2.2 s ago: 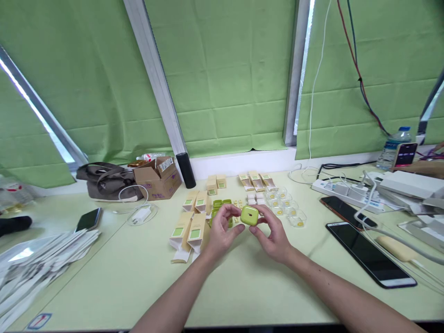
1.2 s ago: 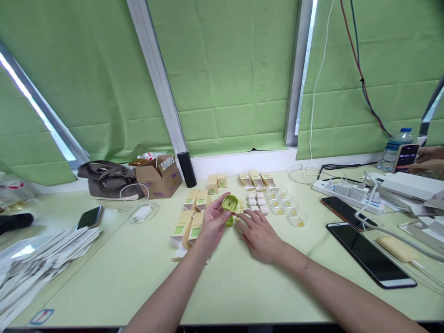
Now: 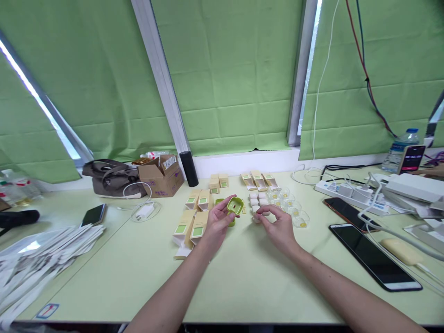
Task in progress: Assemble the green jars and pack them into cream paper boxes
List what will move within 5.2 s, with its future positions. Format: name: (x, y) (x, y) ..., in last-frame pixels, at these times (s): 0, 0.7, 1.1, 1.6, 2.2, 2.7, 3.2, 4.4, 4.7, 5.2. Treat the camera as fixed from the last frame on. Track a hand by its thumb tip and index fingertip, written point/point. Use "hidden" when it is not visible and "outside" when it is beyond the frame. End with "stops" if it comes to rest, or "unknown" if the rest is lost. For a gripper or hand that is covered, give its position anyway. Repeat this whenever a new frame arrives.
green square jar base: (235, 205) (240, 209) (242, 211) (246, 215) (248, 221) (248, 222) (247, 221) (250, 217) stops
small cream plastic peg: (255, 213) (260, 205) (261, 204) (255, 217) hidden hidden hidden hidden hidden hidden
left hand: (237, 215)/(235, 197) (245, 220)/(238, 201) (247, 222)/(241, 203) (250, 227)/(245, 208) (252, 230)/(250, 213) (253, 232)/(251, 215) (252, 232)/(251, 214) (245, 217)/(244, 221) stops
right hand: (257, 213)/(258, 216) (262, 207)/(259, 204) (264, 205)/(260, 207) (255, 218)/(253, 216) (256, 221)/(251, 221) (255, 222)/(251, 224) (256, 224)/(250, 221) (255, 222)/(251, 210) stops

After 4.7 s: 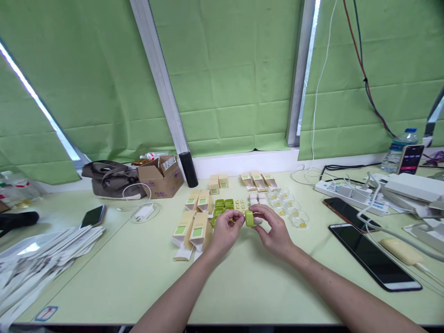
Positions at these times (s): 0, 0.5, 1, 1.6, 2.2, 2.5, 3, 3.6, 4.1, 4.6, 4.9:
left hand: (246, 217)/(244, 220) (247, 217)/(243, 221) (247, 216)/(243, 220) (244, 216)/(242, 218) (243, 214)/(240, 217) (238, 212)/(237, 207) (247, 224)/(246, 207) stops
right hand: (255, 223)/(250, 211) (254, 223)/(250, 211) (253, 222)/(250, 210) (254, 222)/(251, 210) (254, 221)/(251, 209) (255, 219)/(253, 207) (257, 224)/(252, 207) (257, 226)/(248, 217) stops

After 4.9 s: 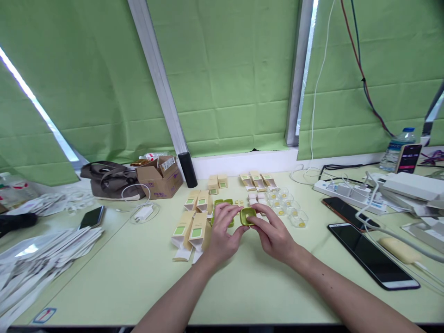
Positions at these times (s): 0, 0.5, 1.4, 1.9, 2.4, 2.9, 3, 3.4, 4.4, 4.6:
green square jar base: (248, 216) (248, 217) (245, 219) (250, 215) (246, 216) (231, 206) (231, 206) (231, 205) (236, 208) (237, 208)
left hand: (247, 224)/(244, 210) (248, 225)/(245, 209) (241, 217)/(239, 231) (240, 221)/(240, 205) (249, 224)/(243, 208) (230, 208)/(233, 207) (229, 207)/(232, 207) (228, 206)/(232, 207) (236, 210)/(238, 210) (237, 210)/(236, 201)
right hand: (258, 225)/(246, 219) (258, 225)/(246, 216) (254, 227)/(246, 210) (253, 222)/(251, 210) (260, 211)/(251, 210) (265, 222)/(255, 210) (264, 224)/(255, 213) (256, 213)/(254, 208) (255, 222)/(253, 203) (253, 221)/(255, 203)

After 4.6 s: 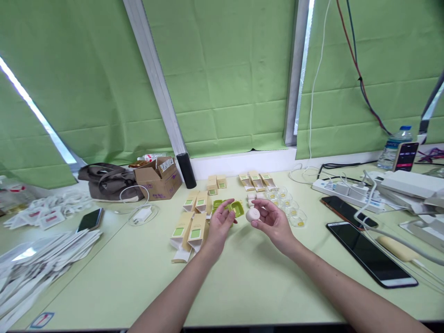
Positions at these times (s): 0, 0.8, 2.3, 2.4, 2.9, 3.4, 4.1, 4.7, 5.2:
green square jar base: (236, 209) (241, 216) (243, 219) (243, 219) (237, 215) (240, 220) stops
white rounded jar insert: (253, 215) (250, 216) (249, 218) (249, 219) (244, 215) (246, 222) stops
left hand: (236, 211)/(235, 202) (243, 222)/(240, 208) (252, 227)/(245, 206) (252, 227)/(245, 206) (246, 218)/(243, 204) (248, 223)/(252, 216) (249, 222)/(251, 213) (249, 221)/(251, 212) (253, 226)/(250, 211)
right hand: (252, 222)/(254, 204) (251, 215)/(247, 209) (250, 215)/(247, 213) (250, 216)/(247, 215) (248, 223)/(247, 209) (250, 226)/(239, 214) stops

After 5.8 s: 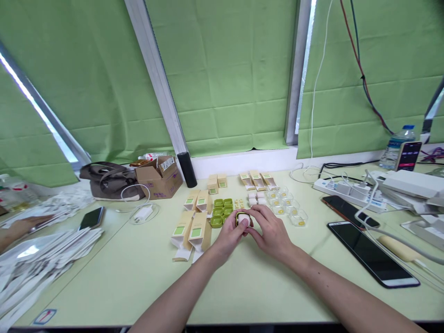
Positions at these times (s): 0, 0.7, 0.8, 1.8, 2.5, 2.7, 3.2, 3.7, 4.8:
green square jar base: (241, 220) (241, 220) (241, 220) (247, 215) (246, 217) (244, 212) (241, 212) (244, 211) (233, 209)
white rounded jar insert: (243, 220) (244, 220) (244, 220) (250, 209) (249, 212) (248, 213) (247, 215) (251, 213) (238, 206)
left hand: (249, 219)/(249, 213) (249, 219)/(248, 213) (249, 219)/(248, 213) (240, 214)/(244, 207) (241, 223)/(247, 209) (246, 220)/(242, 209) (247, 216)/(246, 219) (245, 217)/(244, 207) (235, 210)/(236, 205)
right hand: (249, 225)/(244, 211) (249, 224)/(244, 211) (249, 224)/(244, 211) (249, 218)/(248, 209) (253, 213)/(246, 210) (252, 218)/(246, 214) (244, 227)/(248, 213) (248, 222)/(248, 209) (309, 222)/(301, 224)

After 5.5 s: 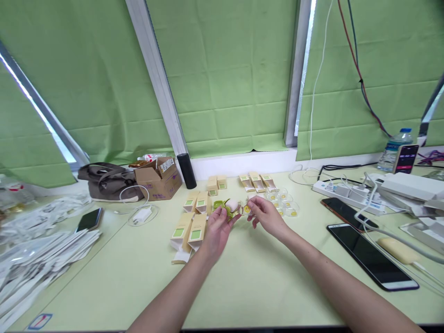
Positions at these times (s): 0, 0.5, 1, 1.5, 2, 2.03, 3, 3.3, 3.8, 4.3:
green square jar base: (228, 210) (229, 210) (231, 212) (228, 212) (227, 213) (227, 213) (227, 205) (233, 208) (238, 211) (239, 212)
white rounded jar insert: (232, 204) (233, 206) (235, 207) (229, 205) (229, 205) (229, 205) (233, 205) (239, 208) (244, 212) (245, 213)
left hand: (227, 208)/(231, 205) (227, 209)/(230, 206) (229, 211)/(233, 208) (223, 208)/(227, 208) (224, 208)/(227, 208) (224, 208)/(227, 208) (233, 213)/(226, 199) (238, 216)/(232, 199) (242, 218)/(238, 202) (241, 218)/(238, 202)
right hand: (247, 202)/(248, 209) (241, 217)/(243, 201) (241, 218)/(250, 193) (254, 210)/(252, 205) (264, 199)/(247, 207) (263, 200)/(247, 208) (242, 220)/(248, 201) (246, 216)/(249, 202) (248, 214)/(248, 204) (248, 214)/(248, 206)

